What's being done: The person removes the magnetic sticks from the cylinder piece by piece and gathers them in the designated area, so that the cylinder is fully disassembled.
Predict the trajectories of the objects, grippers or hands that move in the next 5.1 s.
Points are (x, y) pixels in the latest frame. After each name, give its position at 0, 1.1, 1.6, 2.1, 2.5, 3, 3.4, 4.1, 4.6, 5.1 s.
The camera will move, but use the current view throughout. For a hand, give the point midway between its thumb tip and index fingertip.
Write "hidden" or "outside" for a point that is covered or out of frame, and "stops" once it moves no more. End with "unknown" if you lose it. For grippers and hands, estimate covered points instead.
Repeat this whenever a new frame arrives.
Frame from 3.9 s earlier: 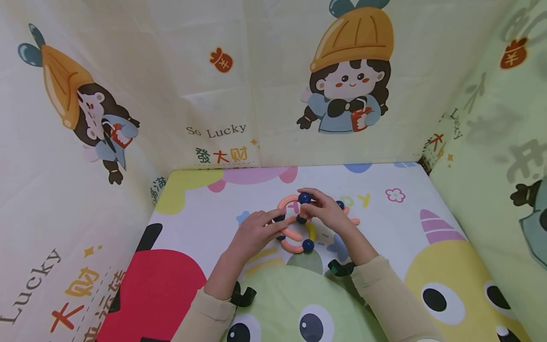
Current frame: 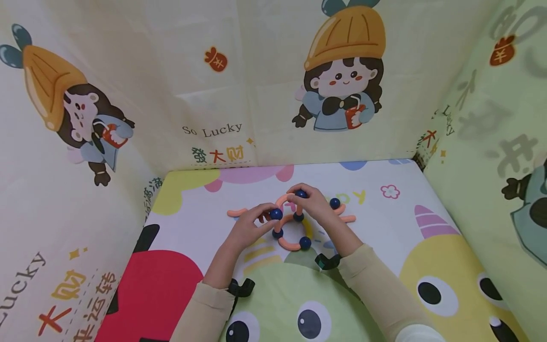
dark blue magnetic ball: (276, 214) (274, 214) (274, 213) (274, 212) (274, 211) (254, 197) (239, 198) (236, 202) stops
left hand: (278, 217) (275, 216) (277, 216) (276, 214) (276, 212) (255, 199) (241, 199) (238, 202) (238, 201) (243, 200)
right hand: (286, 195) (286, 194) (297, 208) (296, 212) stops

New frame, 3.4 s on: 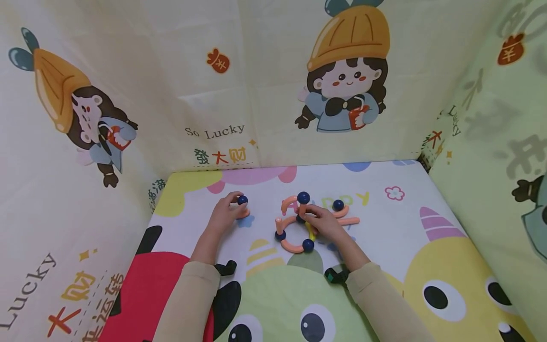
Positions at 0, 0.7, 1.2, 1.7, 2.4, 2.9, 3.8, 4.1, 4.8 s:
straight pink magnetic stick: (279, 226) (279, 226) (279, 226) (279, 226) (280, 226) (281, 227) (275, 226) (261, 224) (247, 224)
left hand: (243, 200) (241, 203) (241, 202) (246, 201) (281, 230) (282, 231) (270, 232) (253, 228) (240, 224)

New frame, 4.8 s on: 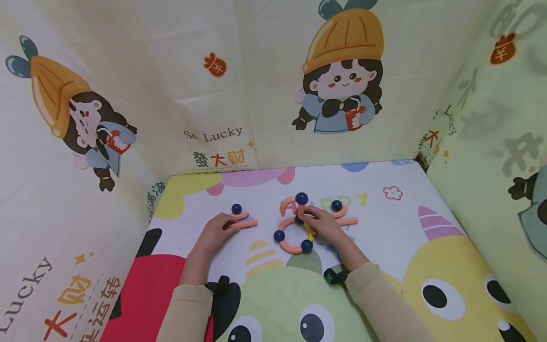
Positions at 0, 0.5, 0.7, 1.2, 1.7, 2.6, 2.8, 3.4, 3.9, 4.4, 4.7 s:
curved pink magnetic stick: (285, 201) (285, 201) (285, 201) (285, 201) (285, 201) (287, 209) (283, 213) (259, 227) (245, 233) stops
left hand: (239, 226) (239, 225) (239, 225) (246, 218) (278, 205) (286, 212) (280, 217) (258, 231) (245, 232) (242, 238) (242, 238)

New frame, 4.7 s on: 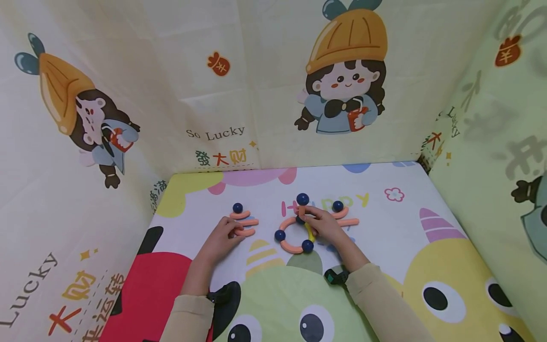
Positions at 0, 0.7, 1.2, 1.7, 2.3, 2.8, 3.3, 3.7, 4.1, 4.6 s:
dark blue magnetic ball: (303, 199) (303, 199) (303, 199) (303, 198) (299, 197) (266, 192) (246, 199) (247, 204) stops
left hand: (243, 237) (257, 215) (295, 199) (308, 199) (302, 196) (270, 191) (249, 199) (249, 204) (250, 202) (272, 191)

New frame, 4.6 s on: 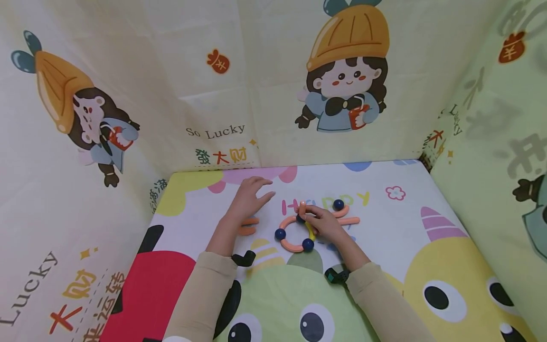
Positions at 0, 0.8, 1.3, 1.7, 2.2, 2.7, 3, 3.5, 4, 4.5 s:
straight pink magnetic stick: (302, 208) (301, 208) (302, 207) (301, 207) (295, 208) (288, 212) (287, 215) (285, 217) (280, 215) (264, 222)
left hand: (272, 189) (306, 203) (307, 206) (305, 205) (295, 205) (282, 209) (279, 213) (277, 216) (270, 215) (254, 221)

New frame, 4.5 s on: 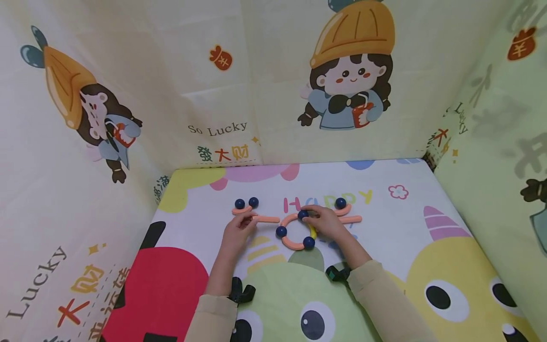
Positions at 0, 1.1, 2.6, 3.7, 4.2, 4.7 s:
straight pink magnetic stick: (266, 219) (250, 233) stops
left hand: (256, 218) (241, 237) (290, 239) (309, 245) stops
right hand: (302, 215) (302, 215) (311, 224) stops

